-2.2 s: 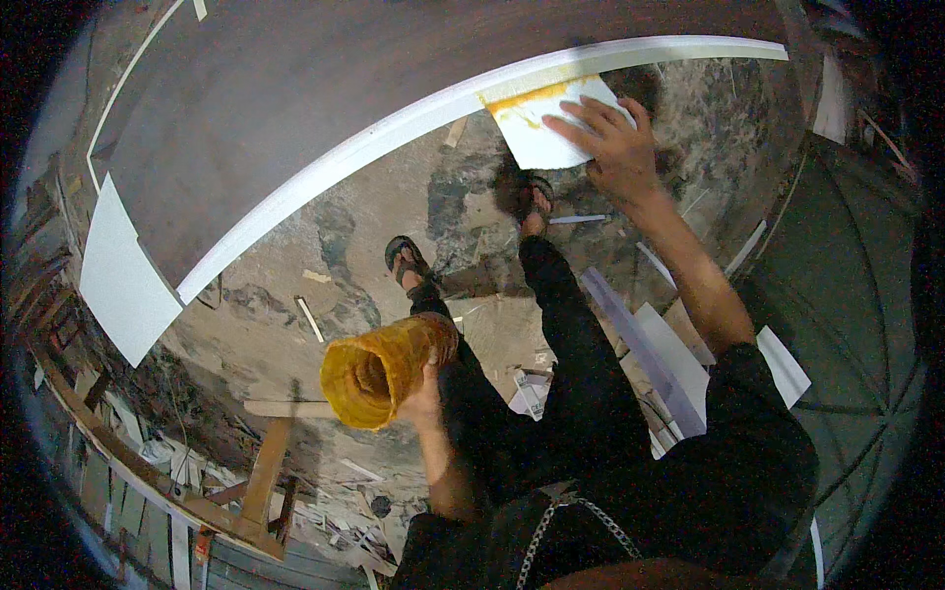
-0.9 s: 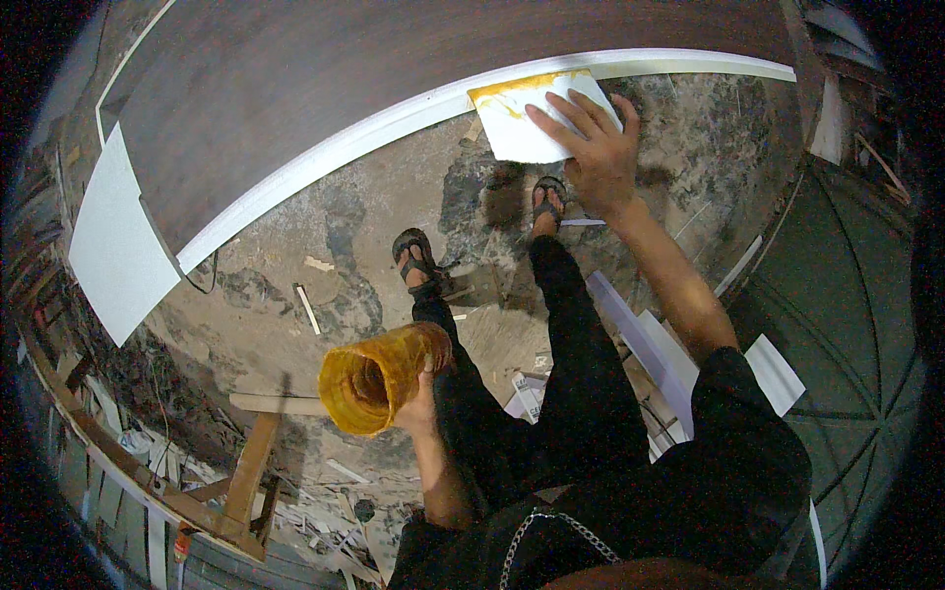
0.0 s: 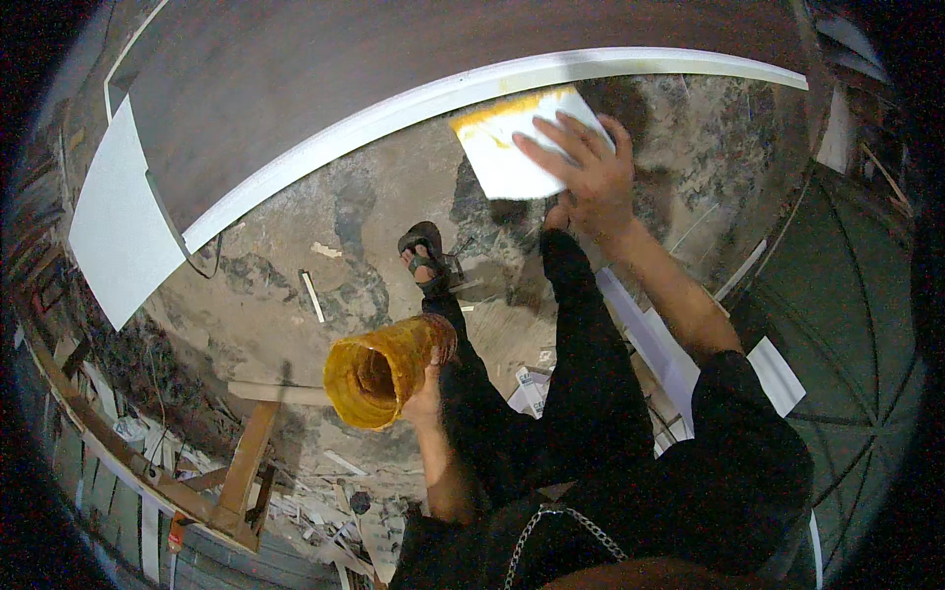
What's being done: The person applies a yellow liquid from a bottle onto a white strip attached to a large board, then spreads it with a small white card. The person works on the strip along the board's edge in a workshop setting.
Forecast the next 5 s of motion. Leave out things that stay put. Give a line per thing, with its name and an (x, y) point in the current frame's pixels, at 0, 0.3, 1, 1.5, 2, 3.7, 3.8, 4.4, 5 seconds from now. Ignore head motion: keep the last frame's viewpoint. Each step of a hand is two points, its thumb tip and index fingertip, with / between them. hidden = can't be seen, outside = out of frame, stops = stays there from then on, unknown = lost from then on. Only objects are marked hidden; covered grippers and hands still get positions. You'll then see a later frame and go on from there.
yellow glue container: (385, 370) (374, 379) (364, 380) (358, 377) (302, 377) (293, 372) (291, 374) (267, 389) (275, 388)
white spreader card with yellow edge: (526, 143) (509, 122) (510, 117) (504, 181) (460, 141) (407, 160) (404, 161) (395, 161) (395, 153)
left hand: (435, 351)/(373, 348) (420, 358)/(364, 357) (409, 358)/(349, 360) (399, 359)/(340, 361) (337, 365)/(286, 362) (322, 357)/(272, 367) (321, 357)/(272, 366) (295, 375)/(247, 378) (304, 373)/(250, 381)
right hand: (563, 169)/(523, 140) (545, 147)/(501, 114) (541, 144)/(500, 110) (540, 197)/(495, 172) (495, 167)/(448, 136) (445, 181)/(396, 162) (443, 179)/(394, 160) (438, 182)/(384, 160) (431, 171)/(383, 150)

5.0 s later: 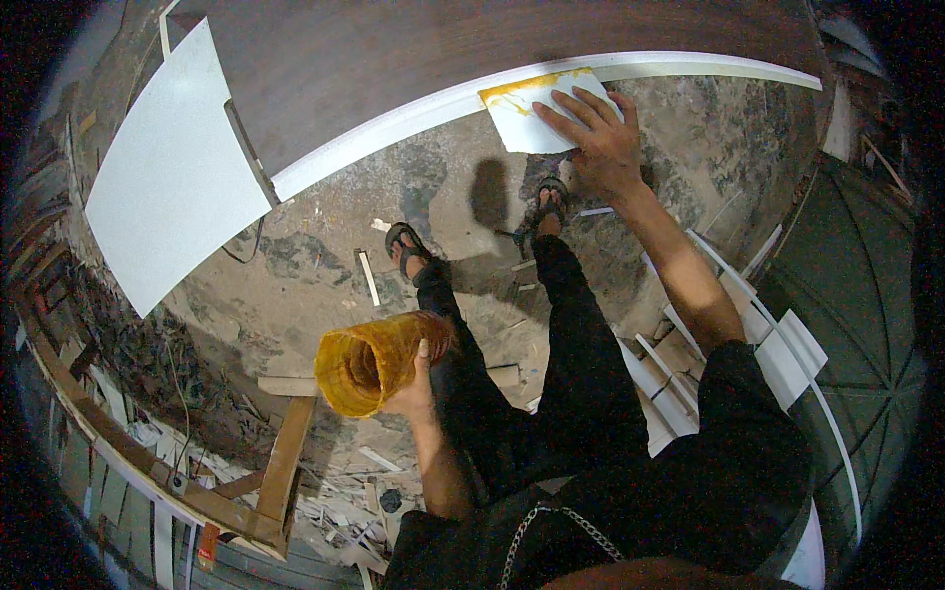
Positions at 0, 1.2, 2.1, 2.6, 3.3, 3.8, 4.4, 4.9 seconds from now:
yellow glue container: (378, 363) (350, 386) (337, 381) (300, 392) (291, 385) (288, 382) (285, 387) (277, 391)
white spreader card with yellow edge: (546, 111) (493, 144) (488, 171) (431, 153) (437, 148) (460, 199) (377, 186) (376, 179)
left hand: (418, 342)/(343, 358) (389, 364)/(326, 378) (373, 362)/(318, 373) (326, 371)/(286, 382) (318, 369)/(282, 370) (315, 369)/(269, 377) (316, 369)/(269, 377) (303, 375)/(260, 381)
right hand: (577, 131)/(540, 105) (527, 159)/(480, 138) (532, 191)/(477, 168) (466, 172)/(418, 149) (484, 169)/(425, 142) (504, 217)/(453, 195) (420, 198)/(366, 182) (405, 200)/(363, 177)

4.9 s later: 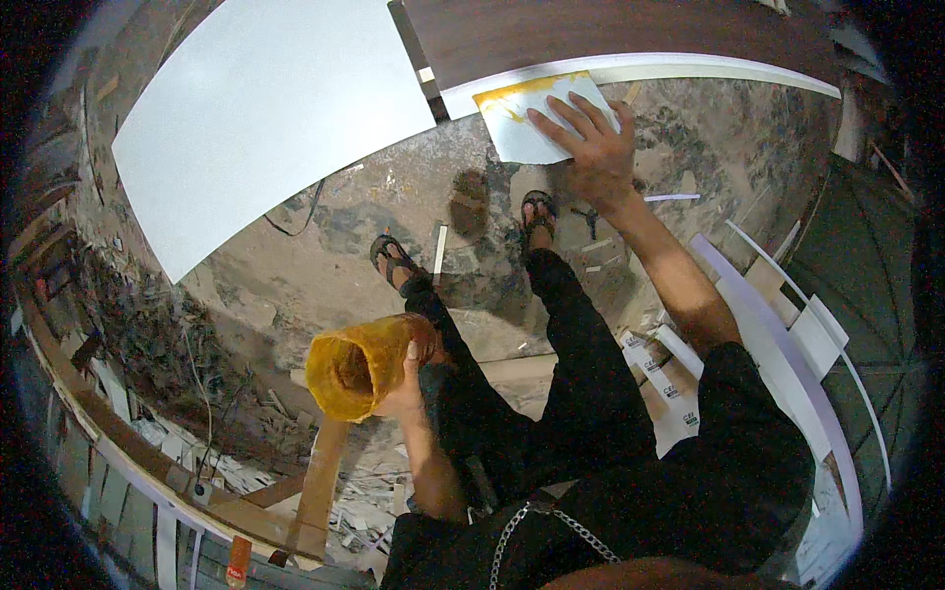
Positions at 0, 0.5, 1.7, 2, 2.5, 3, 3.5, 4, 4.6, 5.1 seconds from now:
yellow glue container: (369, 366) (377, 363) (357, 376) (359, 376) (361, 373) (357, 377) (357, 376) (364, 376) outside hidden
white spreader card with yellow edge: (542, 118) (545, 116) (511, 130) (512, 125) (530, 117) (519, 133) (512, 124) (550, 231) hidden hidden
left hand: (407, 343)/(345, 354) (419, 342)/(364, 345) (393, 355)/(337, 360) (397, 356)/(333, 365) (399, 353)/(345, 358) (397, 354)/(341, 361) (394, 355)/(337, 364) (409, 368)/(352, 357) (629, 588)/outside unknown
right hand: (565, 144)/(534, 112) (571, 140)/(540, 110) (537, 155)/(500, 125) (539, 151)/(502, 119) (571, 141)/(524, 104) (558, 153)/(510, 125) (532, 161)/(506, 119) (578, 251)/(562, 220) unknown

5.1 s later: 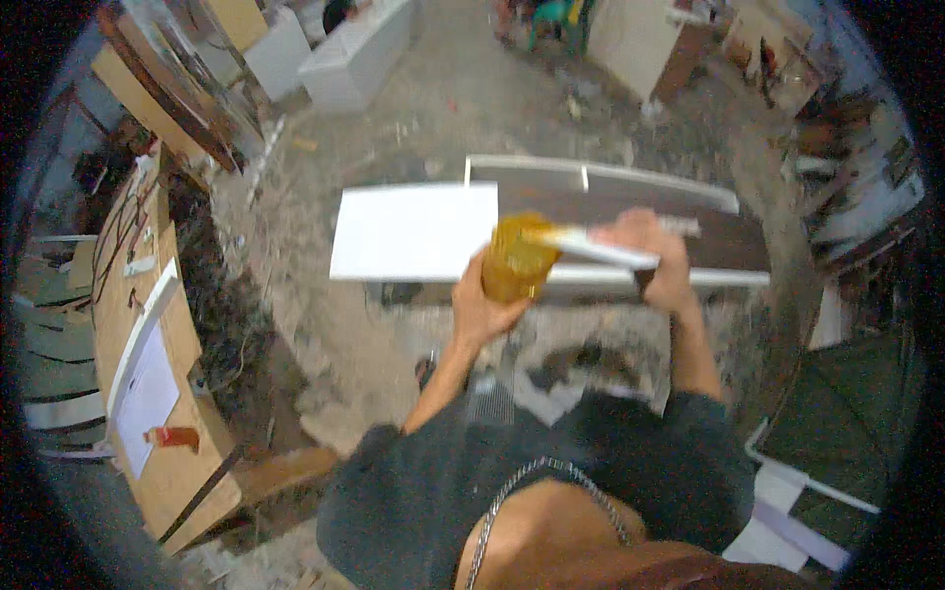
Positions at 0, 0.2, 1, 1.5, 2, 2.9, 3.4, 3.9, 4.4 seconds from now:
yellow glue container: (520, 258) (512, 261) (507, 241) (503, 243) (492, 242) (324, 278) (259, 356) (248, 353) (172, 299)
white spreader card with yellow edge: (591, 246) (583, 246) (610, 172) (584, 198) (623, 189) (254, 204) (211, 322) (220, 342) (151, 300)
left hand: (533, 293)/(491, 243) (534, 292)/(492, 243) (537, 280)/(482, 224) (534, 279)/(479, 226) (525, 275)/(464, 227) (348, 290)/(308, 269) (260, 334)/(250, 321) (237, 340)/(225, 357) (171, 285)/(159, 310)
right hand: (618, 262)/(600, 240) (617, 257)/(593, 243) (669, 182)/(628, 163) (653, 207)/(601, 189) (685, 207)/(640, 179) (307, 206)/(241, 199) (246, 307)/(204, 319) (325, 234)/(317, 230) (376, 226)/(374, 225)

